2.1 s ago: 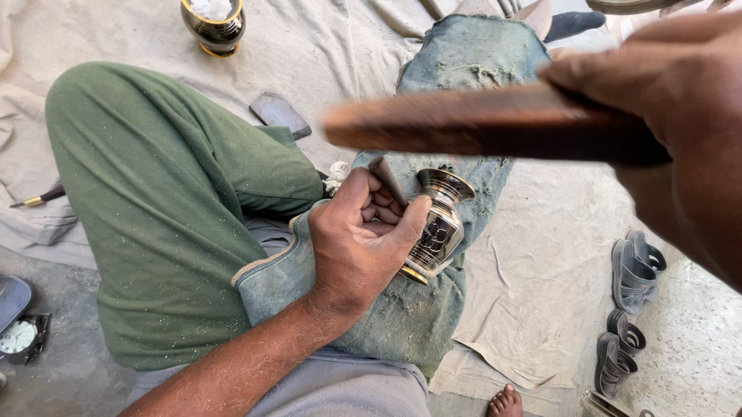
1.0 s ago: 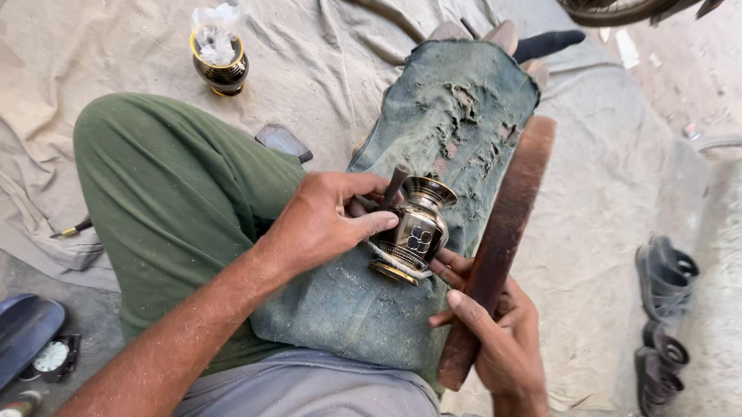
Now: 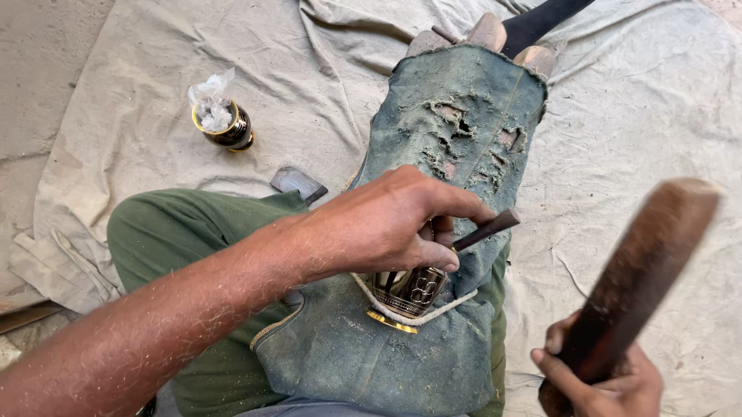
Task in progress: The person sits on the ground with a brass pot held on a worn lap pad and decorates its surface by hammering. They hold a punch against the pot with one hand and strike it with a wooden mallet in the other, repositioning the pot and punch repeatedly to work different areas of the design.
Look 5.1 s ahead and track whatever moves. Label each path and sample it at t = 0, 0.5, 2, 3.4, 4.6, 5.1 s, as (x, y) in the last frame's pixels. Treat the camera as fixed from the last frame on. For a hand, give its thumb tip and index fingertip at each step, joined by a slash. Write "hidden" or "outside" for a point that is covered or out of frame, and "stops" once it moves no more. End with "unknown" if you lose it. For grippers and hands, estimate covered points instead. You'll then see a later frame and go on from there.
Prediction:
wooden mallet stick: (632, 290) (600, 293) (588, 129) (562, 227) (585, 239) (522, 292)
dark metal punch: (478, 235) (485, 260) (414, 240) (470, 248) (488, 247) (500, 266)
black and gold engraved brass pot: (408, 283) (408, 292) (422, 276) hidden hidden hidden
left hand: (451, 268)/(489, 219) (448, 285)/(502, 248) (417, 281)/(411, 233) (463, 267)/(481, 229) (451, 263)/(480, 239) (463, 269)/(480, 260)
right hand: (540, 356)/(563, 331) (594, 345)/(600, 318) (598, 234)/(593, 198) (607, 299)/(611, 251) (563, 319)/(574, 294) (522, 361)/(531, 337)

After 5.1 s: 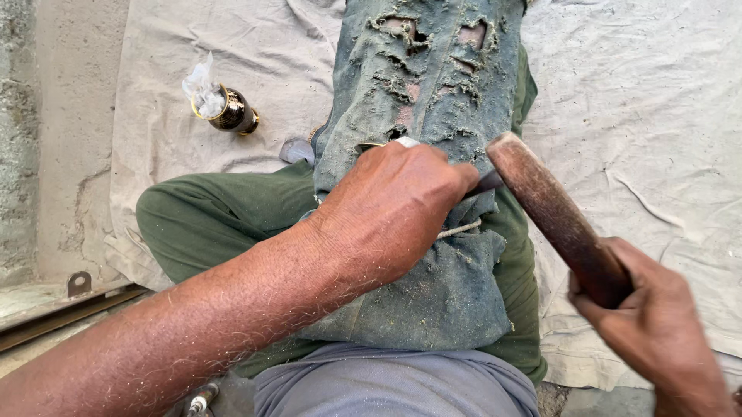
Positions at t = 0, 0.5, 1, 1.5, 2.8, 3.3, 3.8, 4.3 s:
wooden mallet stick: (559, 222) (595, 266) (548, 284) hidden outside (462, 25) outside (564, 201)
dark metal punch: (482, 185) (491, 212) (352, 133) (358, 174) (404, 153) (391, 168) (372, 162) (410, 186)
black and gold engraved brass pot: hidden (383, 160) (371, 206) (366, 205) (307, 210) (320, 200) (342, 202) (319, 208)
left hand: (438, 195)/(460, 183) (441, 214)/(448, 220) (355, 172)/(365, 116) (363, 205)/(365, 166) (403, 198)/(416, 125) (387, 209)/(398, 153) (383, 199)/(373, 157) (396, 216)/(411, 176)
right hand: (567, 298)/(574, 271) (535, 319)/(557, 291) (527, 330)/(558, 293) (448, 269)/(456, 206) (615, 338)/(681, 250) (566, 171)/(557, 30) (548, 103)/outside (650, 259)/(664, 177)

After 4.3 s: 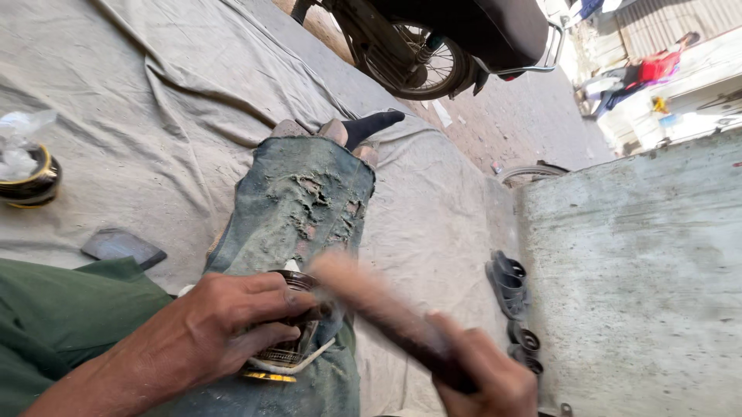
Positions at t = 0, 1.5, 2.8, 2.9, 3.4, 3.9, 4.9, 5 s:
wooden mallet stick: (394, 324) (409, 230) outside (444, 413) outside (468, 383) (431, 369) (498, 341)
dark metal punch: (311, 310) (302, 292) (365, 361) (363, 363) (360, 349) (368, 333) (347, 325) (339, 314)
black and gold engraved brass pot: (288, 334) (298, 335) (277, 375) (277, 377) (279, 367) (287, 357) stops
left hand: (293, 336)/(313, 302) (313, 320)/(300, 269) (371, 363)/(368, 368) (366, 357)/(361, 367) (347, 358)/(385, 361) (334, 347)/(375, 329) (326, 347)/(352, 325) (324, 345)/(354, 306)
right hand: (436, 362)/(443, 314) (421, 299)/(428, 269) outside outside outside/(429, 411) outside/(432, 409) (442, 392)/(452, 374) (454, 363)/(469, 344)

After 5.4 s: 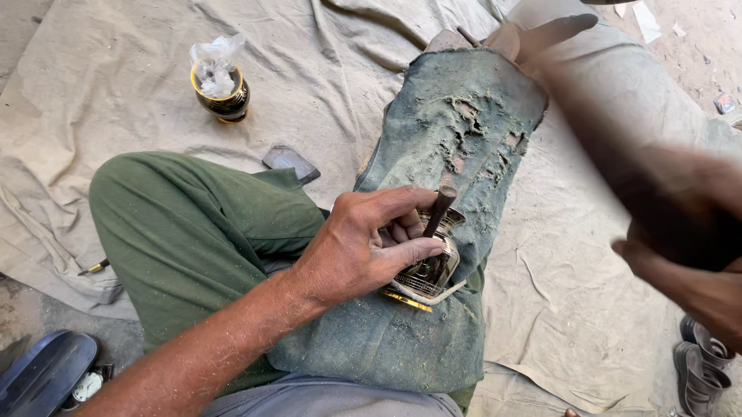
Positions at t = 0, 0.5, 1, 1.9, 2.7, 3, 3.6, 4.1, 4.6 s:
wooden mallet stick: (614, 156) (574, 229) (511, 96) (536, 326) (620, 333) (585, 350) (612, 383) (631, 357) (579, 149)
dark metal punch: (436, 215) (456, 238) (397, 215) (320, 204) (501, 242) (509, 267) (511, 294) (496, 240) (449, 209)
black and gold engraved brass pot: (427, 262) (424, 270) (425, 253) (408, 246) (414, 270) (411, 281) (410, 295) (421, 288) (429, 267)
left hand: (438, 251)/(438, 209) (451, 268)/(468, 230) (419, 239)/(401, 222) (333, 239)/(330, 210) (473, 266)/(518, 233) (470, 284)/(534, 260) (502, 283)/(511, 296) (471, 269)/(507, 231) (446, 249)/(448, 194)
right hand: (609, 260)/(620, 204) (599, 289)/(616, 219) (553, 185)/(551, 122) (461, 300)/(487, 300) (517, 360)/(544, 346) (519, 357)/(542, 361) (527, 353)/(540, 361) (592, 318)/(622, 305) (599, 250)/(599, 181)

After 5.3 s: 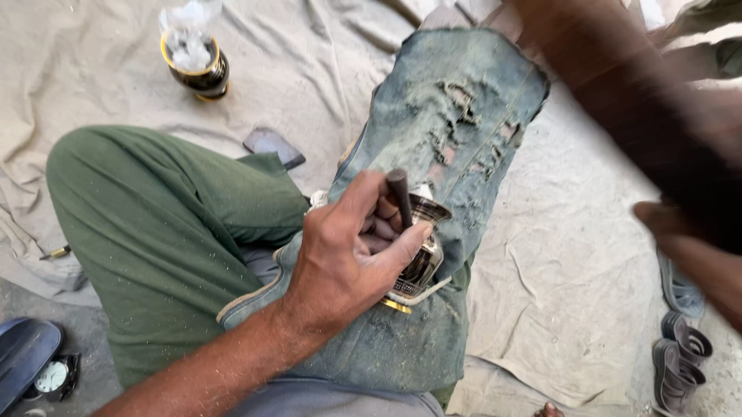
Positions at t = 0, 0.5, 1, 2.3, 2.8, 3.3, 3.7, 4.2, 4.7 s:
wooden mallet stick: (643, 116) (630, 106) (692, 126) (577, 405) (595, 323) (640, 126) (592, 200) (606, 233) (555, 339)
dark metal punch: (402, 202) (447, 205) (459, 218) (491, 308) (432, 220) (403, 220) (453, 225) (466, 230) (494, 277)
black and gold engraved brass pot: (415, 257) (420, 269) (419, 279) (390, 297) (415, 269) (413, 250) (414, 272) (411, 280) (390, 297)
left hand: (422, 230)/(399, 202) (448, 243)/(440, 189) (454, 249)/(457, 203) (469, 297)/(475, 302) (438, 255)/(438, 208) (429, 248)/(400, 224) (448, 259)/(453, 215) (452, 265)/(459, 226) (474, 273)/(490, 272)
right hand: (623, 261)/(633, 190) (600, 248)/(606, 178) (605, 269)/(611, 206) (505, 366)/(524, 377) (530, 355)/(564, 320) (634, 263)/(648, 235) (628, 277)/(642, 265) (620, 305)/(647, 297) (506, 376)/(536, 358)

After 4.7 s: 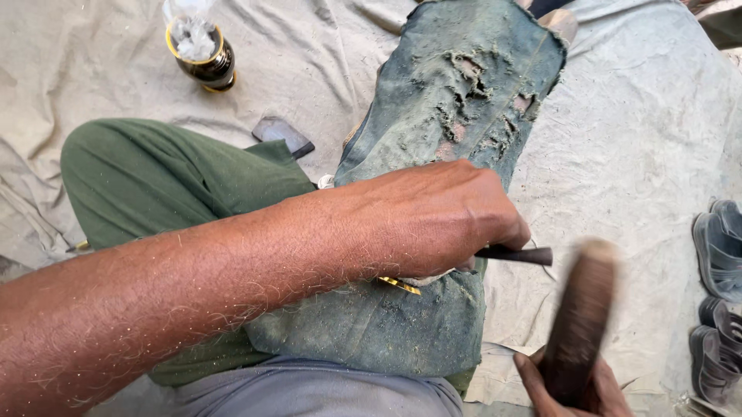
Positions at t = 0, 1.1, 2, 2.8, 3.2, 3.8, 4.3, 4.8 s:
wooden mallet stick: (580, 324) (614, 414) (544, 266) (584, 129) (727, 98) (583, 300) (635, 354) (584, 384)
dark metal punch: (510, 255) (498, 298) (427, 203) (425, 188) (451, 182) (512, 233) (514, 256) (508, 251)
black and gold engraved brass pot: (402, 280) (398, 277) (415, 235) (428, 234) (430, 241) (406, 261) stops
left hand: (488, 252)/(505, 251) (499, 290)/(495, 302) (421, 235)/(432, 189) (444, 214)/(419, 188) (457, 220)/(455, 162) (478, 248)/(533, 226) (489, 252)/(525, 260) (501, 262)/(509, 257)
right hand: (527, 363)/(559, 344) (527, 368)/(534, 387) (478, 311)/(497, 256) (631, 231)/(629, 203) (647, 234)/(657, 225) (510, 349)/(543, 324) (520, 355)/(541, 362) (544, 342)/(554, 358)

